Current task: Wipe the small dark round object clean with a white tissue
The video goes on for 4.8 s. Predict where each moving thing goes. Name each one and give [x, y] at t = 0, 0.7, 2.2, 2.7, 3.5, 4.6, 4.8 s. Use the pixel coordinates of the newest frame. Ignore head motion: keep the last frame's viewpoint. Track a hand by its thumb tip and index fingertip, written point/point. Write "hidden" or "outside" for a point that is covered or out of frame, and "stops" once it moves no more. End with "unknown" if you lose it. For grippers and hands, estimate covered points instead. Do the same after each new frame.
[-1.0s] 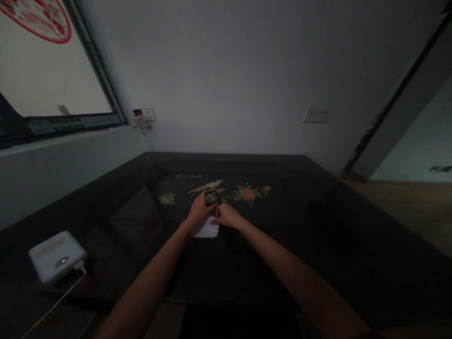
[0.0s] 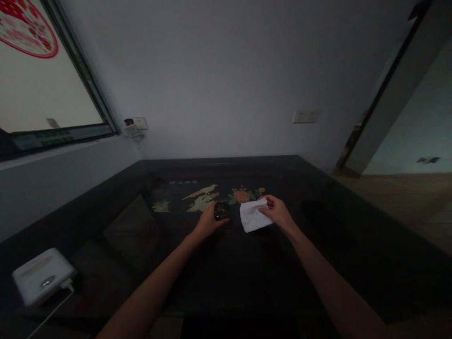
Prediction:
small dark round glass dish: [222, 211] [234, 218] [239, 209] [233, 210] [235, 213] hidden hidden
white tissue: [254, 216] [243, 211] [256, 203] [241, 207] [240, 213] [232, 222] [233, 220]
left hand: [227, 220]/[220, 202] [240, 232]/[233, 208] [232, 206]/[235, 202] [226, 202]/[235, 201] [230, 204]/[236, 203] [230, 207]/[236, 208] [231, 206]/[238, 208]
right hand: [259, 210]/[258, 202] [253, 218]/[241, 212] [263, 202]/[256, 194] [246, 218]/[235, 210] [252, 223]/[237, 212] [238, 229]/[229, 210] [240, 225]/[227, 210]

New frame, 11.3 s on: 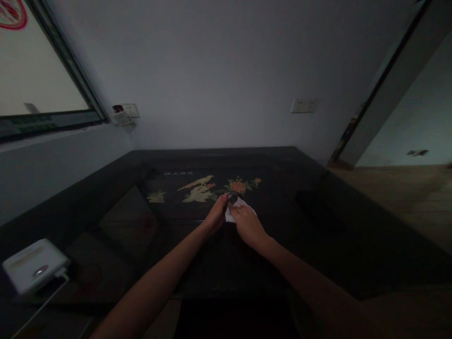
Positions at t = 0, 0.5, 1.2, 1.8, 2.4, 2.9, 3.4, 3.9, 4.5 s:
white tissue: [235, 210] [234, 207] [235, 206] [243, 199] [235, 203] [233, 208] [237, 207] [235, 211] [240, 207]
right hand: [238, 216]/[227, 208] [236, 217]/[226, 211] [236, 216]/[225, 207] [240, 206]/[233, 198] [236, 214]/[226, 207] [234, 216]/[225, 207] [233, 211]/[227, 207] [236, 215]/[228, 208] [235, 207]/[230, 201]

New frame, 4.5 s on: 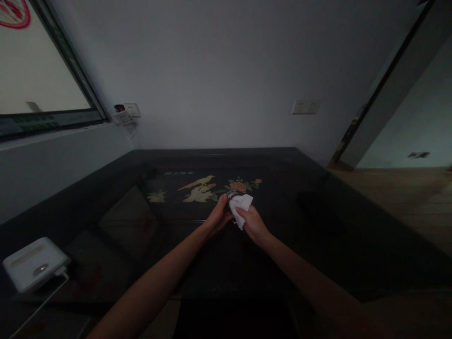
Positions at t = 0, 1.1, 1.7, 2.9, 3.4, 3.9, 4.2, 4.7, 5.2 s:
right hand: [235, 207]/[231, 202] [236, 212]/[229, 207] [238, 217]/[227, 210] [236, 218]/[226, 210] [234, 214]/[227, 210] [238, 209]/[235, 204] [239, 217]/[232, 214] [238, 206]/[234, 200] [237, 207]/[234, 201]

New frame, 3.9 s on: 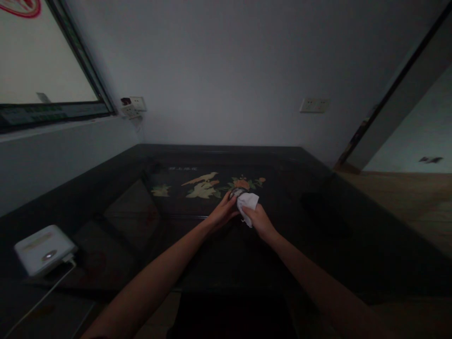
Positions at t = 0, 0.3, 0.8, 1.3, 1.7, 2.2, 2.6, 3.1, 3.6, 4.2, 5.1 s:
white tissue: [247, 205] [242, 203] [247, 205] [247, 204] [241, 204] [242, 204] [238, 208] [239, 209] stops
right hand: [242, 207]/[238, 201] [243, 214]/[235, 211] [242, 204]/[238, 197] [241, 204]/[238, 199] [238, 209]/[234, 212] [240, 209]/[234, 210] [241, 215]/[231, 211] [242, 215]/[233, 207] stops

